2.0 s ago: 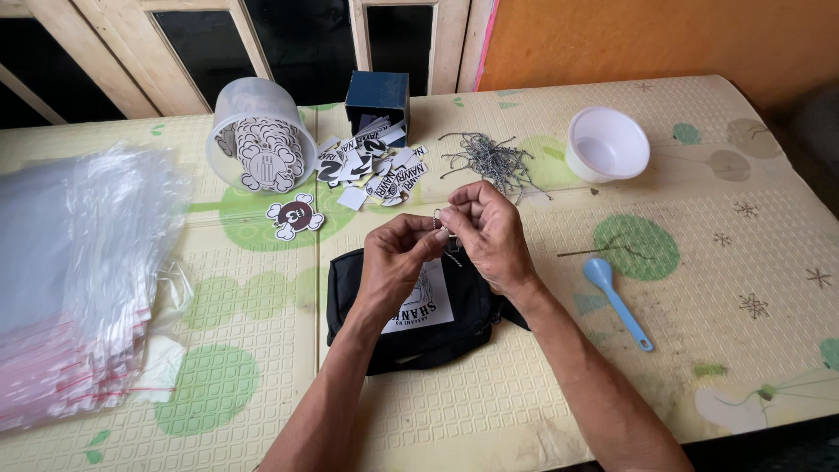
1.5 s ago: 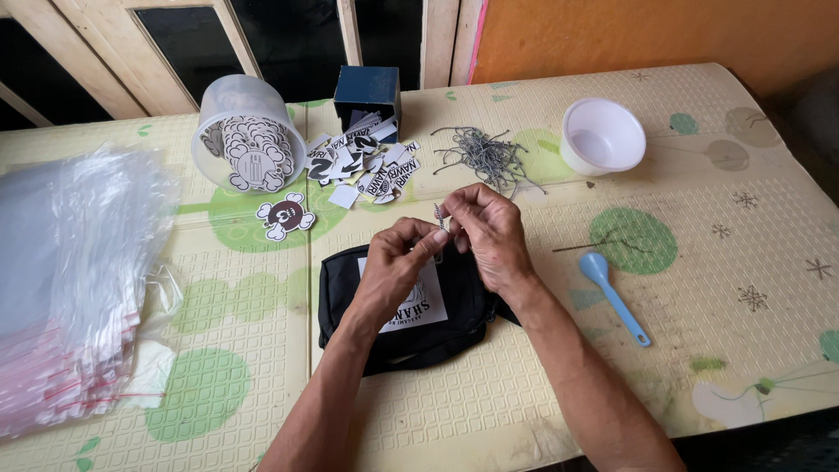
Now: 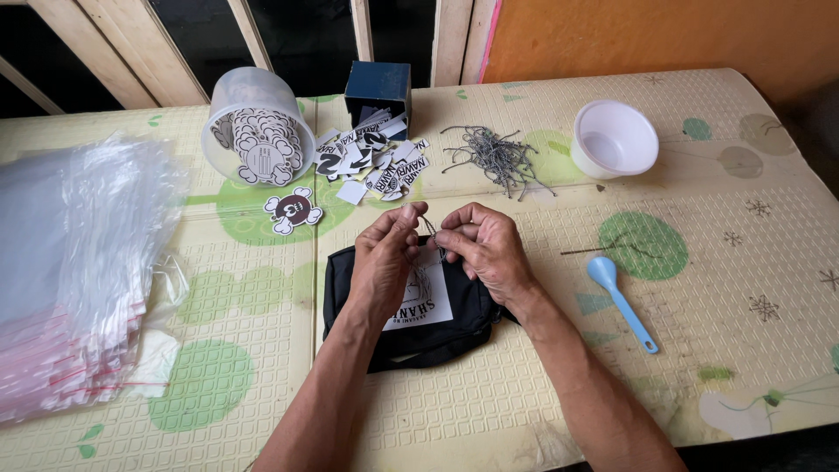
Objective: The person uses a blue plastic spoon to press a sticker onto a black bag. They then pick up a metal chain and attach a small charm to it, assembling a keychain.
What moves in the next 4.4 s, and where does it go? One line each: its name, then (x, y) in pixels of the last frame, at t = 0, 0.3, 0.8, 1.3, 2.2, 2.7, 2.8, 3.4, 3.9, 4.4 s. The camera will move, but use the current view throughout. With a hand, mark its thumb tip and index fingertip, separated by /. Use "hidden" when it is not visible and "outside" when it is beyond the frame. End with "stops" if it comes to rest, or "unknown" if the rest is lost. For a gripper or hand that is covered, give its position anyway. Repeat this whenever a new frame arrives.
left hand: (413, 207)/(424, 207) (416, 206)/(422, 205) (405, 207)/(410, 206) (401, 206)/(407, 208) (397, 211)/(394, 210) (395, 224)/(387, 208) (394, 226)/(384, 208) (395, 221)/(382, 206) (392, 216)/(374, 202) (390, 215)/(371, 194)
right hand: (436, 236)/(444, 229) (435, 240)/(443, 232) (436, 241)/(439, 239) (428, 251)/(435, 242) (438, 248)/(444, 232) (447, 248)/(449, 230) (447, 249)/(448, 229) (448, 252)/(451, 231) (444, 254)/(448, 236) (441, 256)/(445, 244)

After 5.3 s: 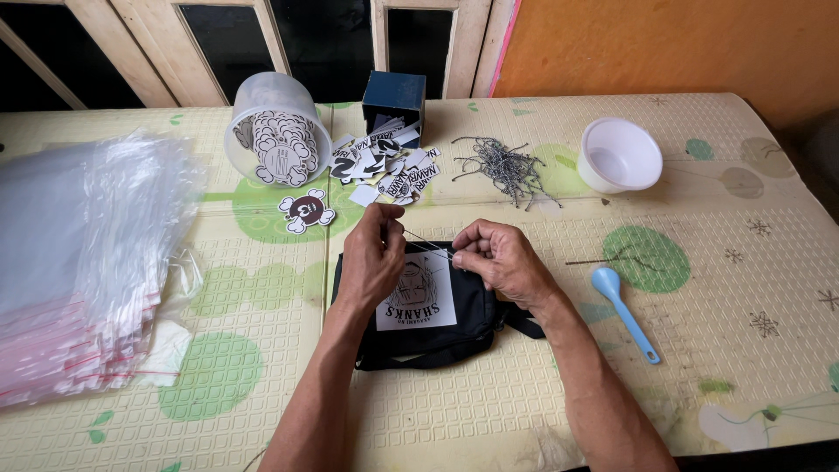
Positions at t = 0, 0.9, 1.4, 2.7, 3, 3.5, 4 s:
grey tag string: (430, 245) (432, 244) (433, 244) (441, 237) (445, 241) (488, 266) (504, 351)
left hand: (397, 229)/(403, 215) (396, 224)/(390, 215) (397, 227)/(390, 216) (437, 234)/(426, 229) (436, 233)/(423, 232) (438, 235)/(428, 229) (461, 333)/(466, 318)
right hand: (453, 261)/(452, 248) (456, 254)/(455, 246) (458, 254)/(459, 243) (442, 247)/(442, 235) (449, 241)/(448, 244) (491, 269)/(491, 272) (512, 356)/(512, 364)

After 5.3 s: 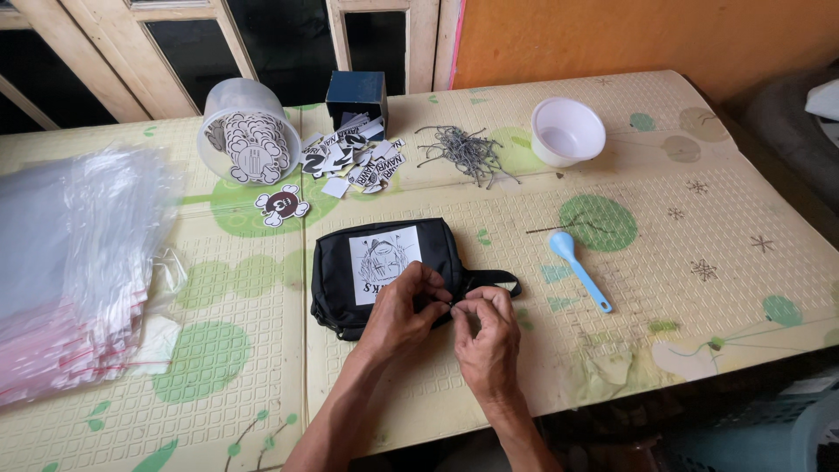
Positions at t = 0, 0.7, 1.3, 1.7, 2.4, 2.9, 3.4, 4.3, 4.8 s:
skull and crossbones tag: (282, 205) (282, 205) (282, 205) (282, 205) (282, 205) (282, 205) (282, 205) (267, 194) (418, 282)
left hand: (439, 307)/(436, 289) (441, 295)/(442, 289) (437, 295)/(439, 290) (436, 295)/(436, 289) (436, 296)/(433, 288) (434, 293)/(430, 289) (438, 286)/(418, 281) (266, 207)/(274, 202) (419, 294)/(414, 272)

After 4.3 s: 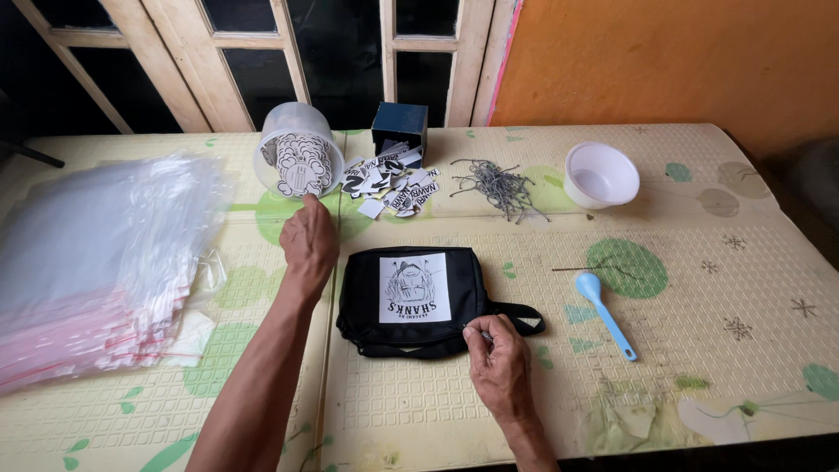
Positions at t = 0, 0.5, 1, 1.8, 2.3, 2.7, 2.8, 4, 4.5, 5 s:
skull and crossbones tag: (309, 210) (446, 308) (453, 320) (463, 331) (463, 332) (467, 333) (467, 332) (465, 329) stops
left hand: (307, 222)/(315, 218) (444, 321)/(441, 298) (449, 327)/(454, 322) (449, 344)/(456, 339) (459, 329)/(460, 316) (459, 324)/(464, 305) (460, 324)/(466, 306) (466, 351)/(479, 321) (469, 352)/(477, 332) (469, 354)/(476, 335)
right hand: (472, 329)/(470, 340) (474, 327)/(472, 333) (477, 325)/(474, 328) (480, 328)/(475, 328) (482, 332)/(474, 329) (482, 332)/(475, 330) (482, 332)/(475, 330) (478, 330)/(472, 336) (480, 335)/(474, 338) (499, 349)/(500, 336)

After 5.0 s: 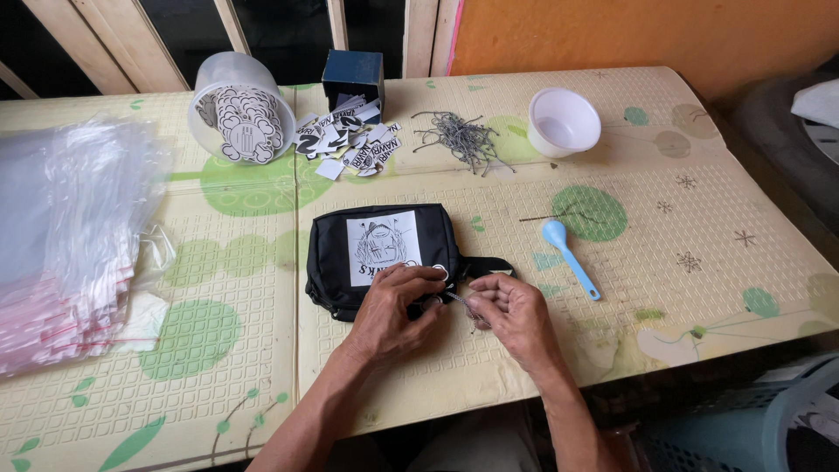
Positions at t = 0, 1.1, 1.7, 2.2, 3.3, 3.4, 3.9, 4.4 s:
grey tag string: (461, 302) (455, 306) (455, 308) (454, 304) (441, 280) (441, 282) (444, 288) (462, 296)
left hand: (441, 307)/(447, 288) (439, 297)/(448, 288) (438, 295)/(446, 289) (436, 291)/(442, 286) stops
right hand: (471, 300)/(470, 288) (455, 278)/(449, 267) (451, 279)/(448, 278) (443, 279)/(447, 287) (445, 282)/(443, 284) (447, 282)/(447, 285) (451, 283)/(449, 285) (476, 289)/(468, 285)

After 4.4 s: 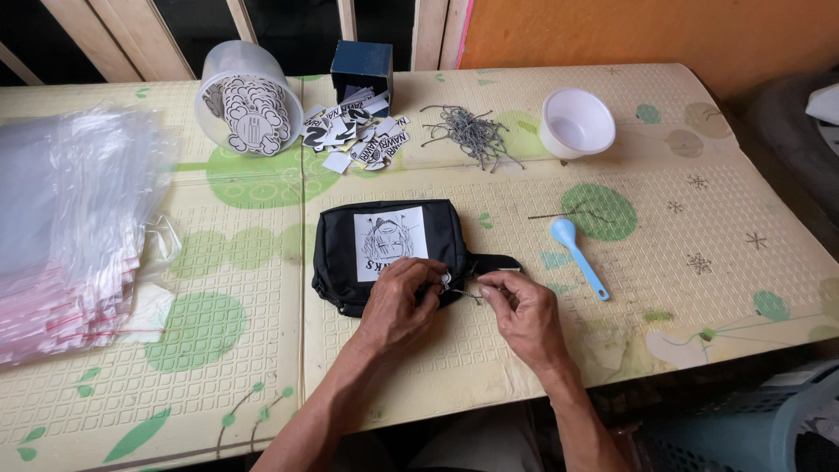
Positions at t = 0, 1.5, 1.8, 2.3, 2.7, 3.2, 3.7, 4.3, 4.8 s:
grey tag string: (469, 294) (441, 282) (442, 284) (445, 283) (447, 278) (465, 291) (463, 294) (459, 281) (449, 277)
left hand: (438, 290)/(440, 285) (435, 295)/(435, 296) (428, 293)/(432, 289) (437, 287)/(438, 285) (443, 278)/(449, 277) (442, 281)/(451, 283) (441, 277)/(453, 274) (440, 282)/(453, 271) (444, 286)/(447, 267)
right hand: (484, 287)/(476, 282) (449, 278)/(452, 281) (450, 280)/(453, 282) (452, 281)/(453, 283) (452, 280)/(453, 284) (489, 274)/(481, 266) (475, 299)/(471, 289) (469, 280)/(470, 269) (454, 276)/(455, 267)

